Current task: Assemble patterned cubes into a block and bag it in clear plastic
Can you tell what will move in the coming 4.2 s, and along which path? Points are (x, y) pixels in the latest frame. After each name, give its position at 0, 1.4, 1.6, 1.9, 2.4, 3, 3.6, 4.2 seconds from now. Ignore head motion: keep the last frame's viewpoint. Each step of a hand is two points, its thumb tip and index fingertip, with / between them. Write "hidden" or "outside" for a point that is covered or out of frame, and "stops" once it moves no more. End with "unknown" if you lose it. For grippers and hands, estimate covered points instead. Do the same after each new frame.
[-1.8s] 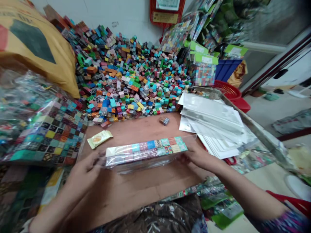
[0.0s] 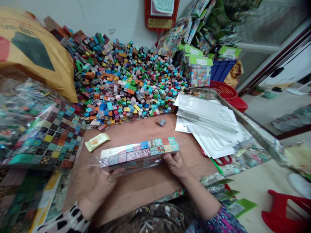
block of patterned cubes in clear plastic bag: (139, 154) (138, 155) (139, 155) (139, 157) (142, 160) (141, 155) (144, 151) (145, 151)
right hand: (161, 155)/(161, 143) (158, 159)/(160, 149) (158, 160)/(157, 151) (158, 162)/(157, 153) (161, 161)/(157, 156) (162, 163)/(156, 152) (165, 163)/(157, 156) (161, 168)/(165, 145)

